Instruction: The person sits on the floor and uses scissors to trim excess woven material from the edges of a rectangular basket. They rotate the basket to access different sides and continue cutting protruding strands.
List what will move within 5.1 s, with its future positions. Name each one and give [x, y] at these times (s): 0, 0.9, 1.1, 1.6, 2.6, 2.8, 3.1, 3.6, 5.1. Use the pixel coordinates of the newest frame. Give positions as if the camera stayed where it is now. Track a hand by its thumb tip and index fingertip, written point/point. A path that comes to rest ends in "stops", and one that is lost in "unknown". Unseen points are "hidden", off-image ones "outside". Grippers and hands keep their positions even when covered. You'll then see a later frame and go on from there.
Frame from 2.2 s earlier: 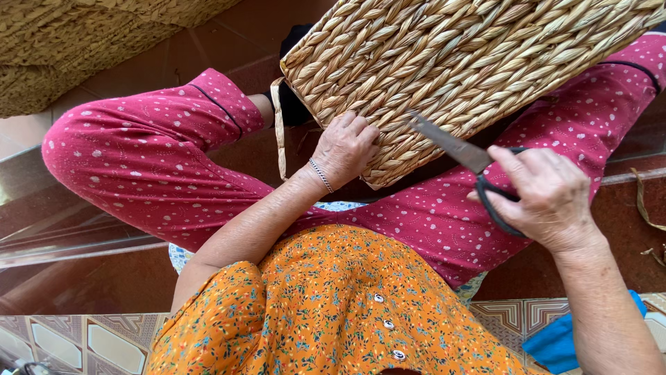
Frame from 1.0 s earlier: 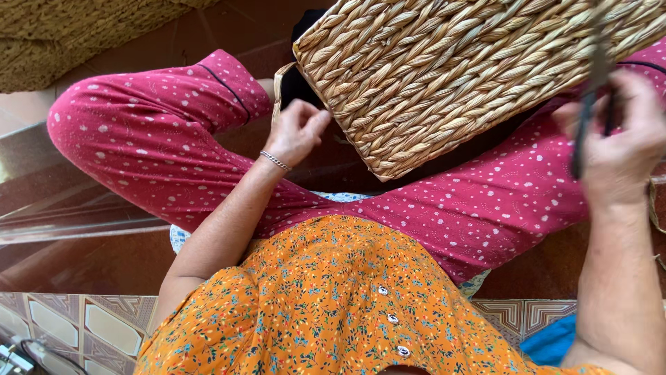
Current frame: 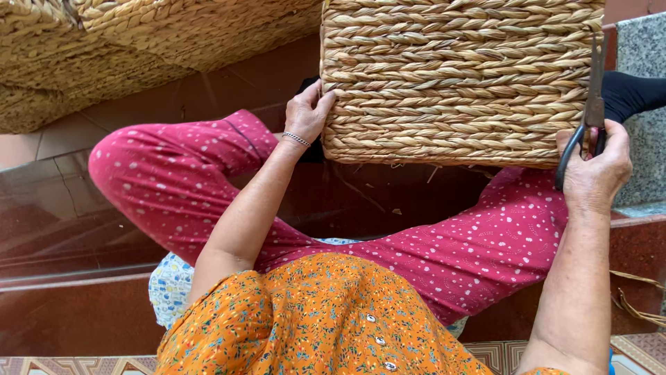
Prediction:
rectangular woven basket with yellow frame: [458, 78] [479, 68] [479, 68] [479, 68] [480, 81] [504, 81] [523, 103] [487, 122] [488, 146]
large black-handled scissors: [594, 112] [380, 170] [374, 166] [368, 169] [653, 119] outside outside outside [522, 180]
left hand: [334, 92]/[330, 76] [335, 94]/[338, 100] [335, 94]/[338, 101] [321, 83]/[324, 87] [363, 123]/[358, 94] [359, 59]/[354, 25] [369, 6]/outside [353, 50]/[329, 6] [497, 112]/[498, 113]
right hand: [563, 145]/[594, 134] [397, 170]/[374, 179] [392, 163]/[362, 174] [371, 177]/[359, 178] [645, 121]/[642, 113] outside outside [649, 170]/[653, 149] [507, 208]/[543, 166]

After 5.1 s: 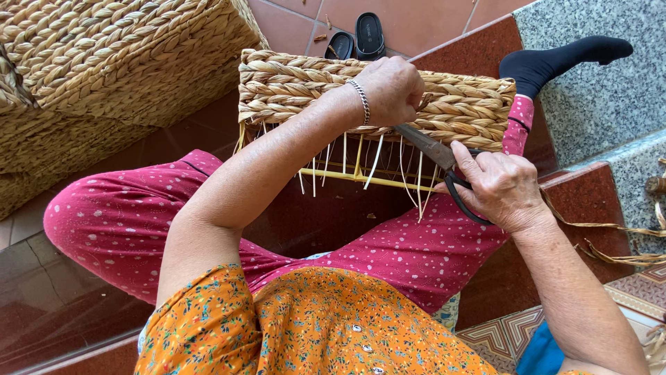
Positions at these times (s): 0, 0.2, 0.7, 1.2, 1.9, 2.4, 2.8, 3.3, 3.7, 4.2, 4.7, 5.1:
large black-handled scissors: [445, 159] [445, 159] [444, 153] [449, 152] [446, 150] [487, 146] [489, 148] [460, 146] [425, 131] [470, 123] [435, 136] [376, 138]
left hand: [405, 110]/[406, 111] [407, 107]/[405, 105] [407, 116]/[406, 114] [406, 110]/[404, 107] [406, 68]/[407, 69] [363, 93]/[369, 99] [346, 34]/[349, 42] [369, 86]/[362, 89] [369, 90]/[366, 91] [336, 24]/[335, 29] [245, 92]/[246, 89] [284, 111]/[283, 110]
right hand: [444, 188]/[456, 143] [442, 188]/[456, 143] [439, 181]/[455, 133] [446, 182]/[459, 135] [446, 177]/[455, 133] [474, 177]/[500, 135] [475, 179]/[501, 137] [450, 178]/[471, 133] [422, 162]/[437, 113] [454, 154]/[477, 107] [427, 168]/[449, 127] [375, 168]/[380, 120]

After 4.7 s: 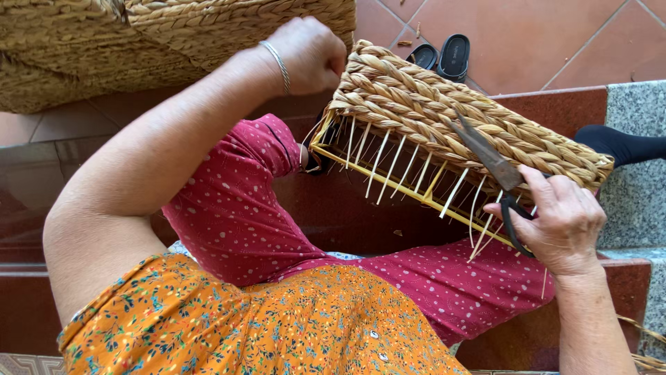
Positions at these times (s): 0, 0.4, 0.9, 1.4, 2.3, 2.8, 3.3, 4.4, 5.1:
rectangular woven basket with yellow frame: [453, 135] [453, 135] [453, 135] [453, 135] [453, 135] [467, 135] [467, 134] [493, 63] [443, 73]
large black-handled scissors: [507, 177] [449, 161] [430, 153] [423, 150] [630, 220] [630, 207] [611, 187] [403, 107] [634, 137]
left hand: [333, 75]/[335, 73] [360, 106]/[359, 105] [364, 107]/[362, 105] [371, 106]/[362, 105] [290, 100]/[288, 101] [329, 81]/[314, 63] [341, 79]/[343, 79] [334, 55]/[345, 47] [318, 70]/[336, 20]
right hand: [487, 205]/[526, 172] [437, 189]/[460, 145] [421, 184]/[440, 139] [415, 179]/[437, 137] [589, 225]/[632, 219] [611, 218]/[611, 208] [603, 194]/[603, 176] [365, 151]/[448, 86] [606, 153]/[600, 132]

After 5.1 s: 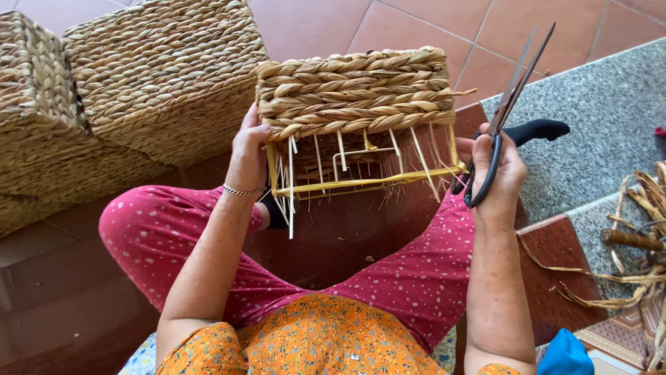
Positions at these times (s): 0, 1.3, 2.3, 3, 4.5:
rectangular woven basket with yellow frame: [357, 109] [389, 154] stops
large black-handled scissors: [497, 123] [510, 211] [493, 196] [514, 254] [514, 226]
left hand: [266, 127]/[273, 92] [406, 137]/[404, 136] [416, 118]/[414, 117] [460, 212]/[465, 197] [455, 158]/[451, 150]
right hand: [483, 137]/[479, 127] [498, 243]/[524, 203] [493, 219]/[509, 181] [490, 280]/[525, 246] [494, 254]/[530, 213]

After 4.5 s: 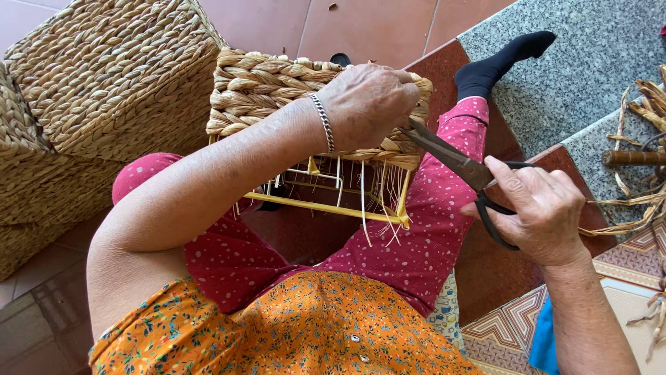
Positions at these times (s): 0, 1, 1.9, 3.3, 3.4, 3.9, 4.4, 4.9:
rectangular woven basket with yellow frame: [307, 130] [307, 130] [307, 130] [307, 130] [307, 130] [307, 130] [329, 99] [334, 80]
large black-handled scissors: [477, 175] [520, 173] [449, 164] [369, 158] [386, 150] [522, 111] [488, 93] [424, 101]
left hand: [401, 115]/[396, 108] [181, 101]/[186, 93] [285, 124]/[282, 112] [291, 108]/[283, 112] [266, 90]/[264, 92] [230, 204]/[230, 155] [234, 111]/[243, 99] [224, 32]/[234, 38]
right hand: [463, 208]/[489, 158] [504, 202]/[509, 176] [437, 205]/[461, 154] [375, 191]/[374, 139] [395, 187]/[397, 135] [511, 134]/[512, 127] [483, 110]/[486, 86] [417, 81]/[421, 66]

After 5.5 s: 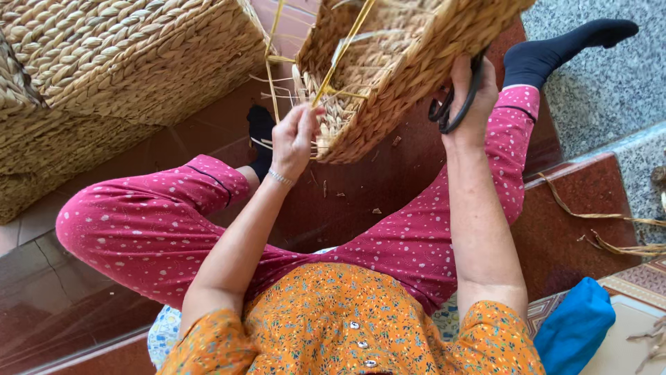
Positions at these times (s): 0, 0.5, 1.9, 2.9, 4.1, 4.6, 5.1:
rectangular woven basket with yellow frame: [395, 63] [392, 88] [386, 104] [421, 144] [439, 122] [465, 134] [489, 152]
large black-handled scissors: [460, 89] [532, 76] [554, 96] [583, 94] hidden hidden hidden
left hand: [310, 110]/[321, 108] [301, 10]/[311, 10] [299, 176]/[303, 165] [327, 196]/[344, 198] [321, 162]/[300, 121] [338, 148]/[323, 103] [345, 146]/[335, 107]
right hand: [466, 61]/[463, 52] [536, 90]/[509, 70] [544, 94]/[548, 91] [567, 98]/[569, 104] [588, 146]/[574, 124] [611, 184]/[601, 164] [636, 220]/[632, 199]

